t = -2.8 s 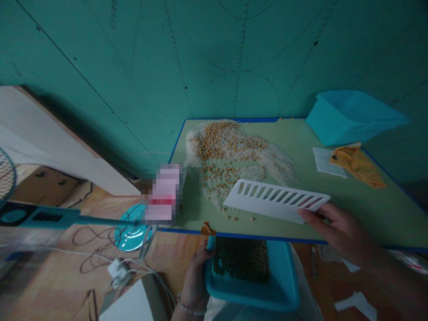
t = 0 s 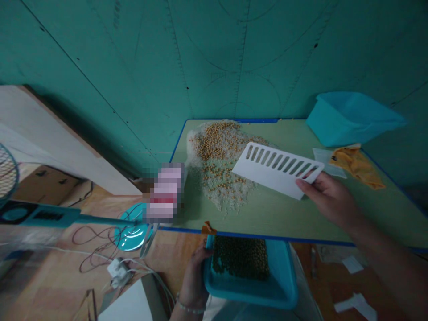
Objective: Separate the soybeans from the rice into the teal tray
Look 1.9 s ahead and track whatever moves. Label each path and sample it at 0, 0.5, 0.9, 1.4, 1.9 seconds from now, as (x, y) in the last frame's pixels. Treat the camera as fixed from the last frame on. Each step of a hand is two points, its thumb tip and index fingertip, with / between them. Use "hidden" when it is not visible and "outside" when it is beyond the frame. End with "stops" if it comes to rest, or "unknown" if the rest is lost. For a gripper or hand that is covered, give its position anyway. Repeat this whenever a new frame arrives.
white slotted plastic scraper: (277, 169) (269, 168) (257, 173) (258, 179) (260, 193)
right hand: (293, 180)/(291, 177) (286, 176)/(284, 174) (275, 178)/(275, 177) (277, 185)/(275, 182) (283, 198)/(276, 197)

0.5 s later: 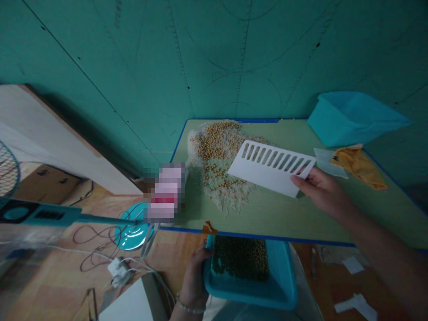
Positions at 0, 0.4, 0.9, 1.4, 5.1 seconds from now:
white slotted plastic scraper: (271, 168) (259, 173) (260, 179) (262, 193) (270, 216)
right hand: (288, 177)/(286, 174) (277, 179)/(277, 177) (279, 185)/(277, 183) (285, 199)/(277, 197) (295, 223)/(285, 219)

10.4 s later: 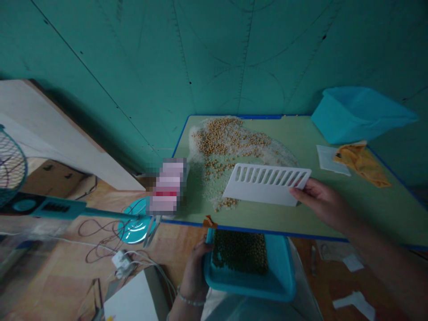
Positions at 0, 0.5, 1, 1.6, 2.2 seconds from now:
white slotted plastic scraper: (266, 184) (262, 190) (255, 194) (254, 200) (255, 204)
small bunch of yellow soybeans: (229, 202) (226, 209) (223, 214) (222, 221) (223, 225)
right hand: (289, 188)/(281, 185) (285, 195)/(278, 195) (278, 198)/(271, 197) (278, 203)/(268, 200) (280, 208)/(269, 202)

